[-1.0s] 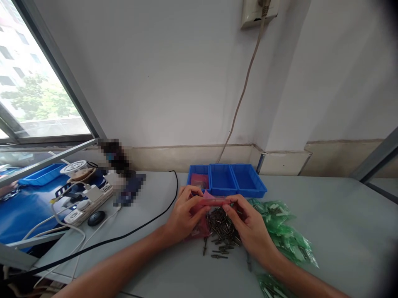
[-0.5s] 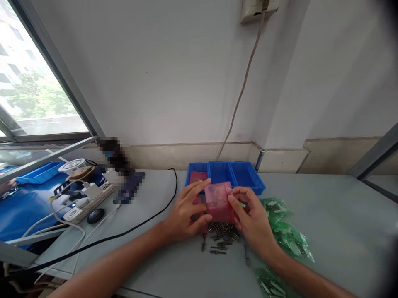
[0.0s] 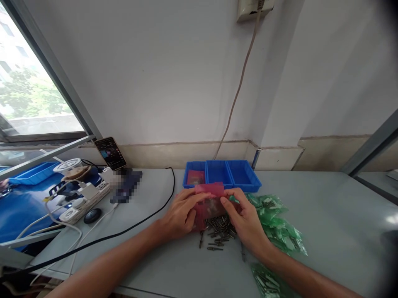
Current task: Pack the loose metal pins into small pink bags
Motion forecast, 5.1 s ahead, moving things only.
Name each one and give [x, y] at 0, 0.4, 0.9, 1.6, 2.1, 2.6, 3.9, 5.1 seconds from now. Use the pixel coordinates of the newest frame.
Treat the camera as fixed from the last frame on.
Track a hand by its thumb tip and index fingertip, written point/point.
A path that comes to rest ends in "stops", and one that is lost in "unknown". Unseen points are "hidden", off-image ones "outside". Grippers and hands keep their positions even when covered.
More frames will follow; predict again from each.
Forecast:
small pink bag of pins: [210, 201] [212, 203] [214, 200] [211, 202] [213, 208] stops
left hand: [194, 206]/[211, 195] [198, 200]/[207, 197] [200, 214]/[206, 212] [197, 205]/[210, 198] [198, 206]/[211, 200] [195, 206]/[211, 201] [198, 206]/[208, 197] [202, 206]/[209, 203]
right hand: [222, 197]/[221, 198] [223, 199]/[219, 198] [221, 196]/[221, 197] [224, 197]/[219, 200] [222, 197]/[223, 208] [221, 198]/[219, 204] [222, 198]/[221, 195] [222, 197]/[221, 192]

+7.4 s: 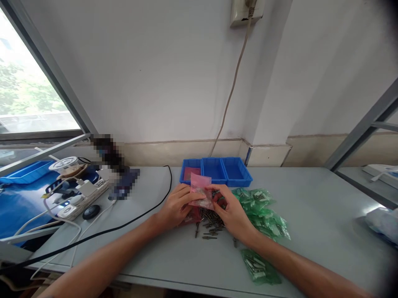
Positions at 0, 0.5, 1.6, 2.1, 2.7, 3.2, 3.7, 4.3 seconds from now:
small pink bag of pins: [201, 190] [202, 192] [207, 185] [195, 179] [206, 201] [205, 189] [191, 174] [193, 171]
left hand: [194, 200]/[205, 198] [192, 196]/[200, 191] [202, 203]/[203, 187] [181, 179]/[179, 169] [195, 189]/[193, 178] [198, 192]/[201, 185] [185, 174]/[187, 172] [190, 178]/[191, 169]
right hand: [213, 202]/[206, 190] [212, 195]/[207, 193] [215, 192]/[215, 189] [210, 200]/[206, 189] [213, 194]/[217, 197] [216, 190]/[213, 183] [213, 193]/[211, 187] [211, 198]/[207, 197]

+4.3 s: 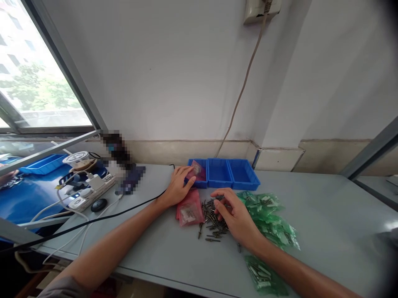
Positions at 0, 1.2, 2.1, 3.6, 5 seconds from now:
small pink bag of pins: [190, 210] [190, 210] [193, 204] [219, 193] [208, 191]
left hand: [195, 178]/[196, 169] [196, 182]/[197, 177] [192, 180]/[194, 171] [204, 203]/[209, 197] [203, 202]/[208, 199]
right hand: [216, 199]/[212, 199] [206, 215]/[197, 208] [209, 213]/[198, 205] [232, 188]/[222, 193] [216, 198]/[212, 198]

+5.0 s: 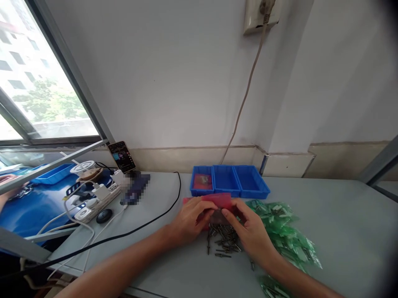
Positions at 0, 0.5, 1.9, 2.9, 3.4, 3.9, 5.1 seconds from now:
small pink bag of pins: [217, 204] [217, 205] [218, 208] [218, 209] [220, 209] [217, 207] [227, 211]
left hand: [211, 213]/[216, 210] [209, 212]/[215, 210] [211, 215]/[216, 204] [211, 217]/[218, 205] [204, 211]/[218, 200] [212, 206]/[209, 216] [213, 220]/[220, 212]
right hand: [224, 208]/[220, 208] [223, 208]/[218, 205] [223, 208]/[221, 213] [225, 207]/[231, 217] [231, 202]/[227, 204] [230, 205]/[229, 215] [233, 199]/[233, 211]

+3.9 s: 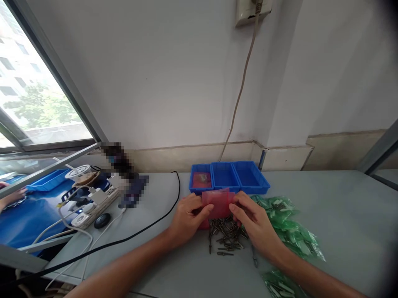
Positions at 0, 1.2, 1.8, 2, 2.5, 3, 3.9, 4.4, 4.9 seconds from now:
small pink bag of pins: [217, 204] [226, 209] [217, 193] [217, 192] [214, 208] [223, 209] [212, 203] [213, 197] [198, 176]
left hand: [212, 204]/[209, 214] [214, 219]/[220, 210] [207, 206]/[215, 196] [205, 209]/[215, 194] [206, 199]/[207, 204] [208, 210]/[214, 213] [205, 199]/[207, 194] [203, 197]/[207, 196] [192, 179]/[194, 179]
right hand: [229, 203]/[229, 212] [233, 196]/[233, 208] [234, 197]/[223, 198] [232, 199]/[223, 195] [224, 204]/[222, 209] [228, 197]/[231, 193] [230, 199]/[225, 214] [227, 202]/[222, 199] [225, 204]/[223, 203]

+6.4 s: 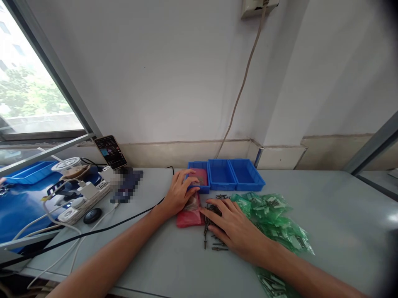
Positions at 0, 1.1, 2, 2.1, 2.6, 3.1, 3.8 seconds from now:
small pink bag of pins: [190, 209] [212, 205] [213, 201] [215, 199] [215, 199] [216, 199] [219, 199]
left hand: [198, 187]/[200, 183] [201, 200]/[208, 197] [207, 204]/[208, 201] [206, 203]/[205, 205] [205, 201]/[201, 208] [207, 202]/[205, 204] [206, 203]/[211, 204]
right hand: [211, 224]/[200, 211] [226, 203]/[213, 194] [223, 198]/[222, 205] [224, 197]/[224, 205] [225, 197]/[229, 195] [228, 193]/[232, 188] [228, 192]/[228, 194]

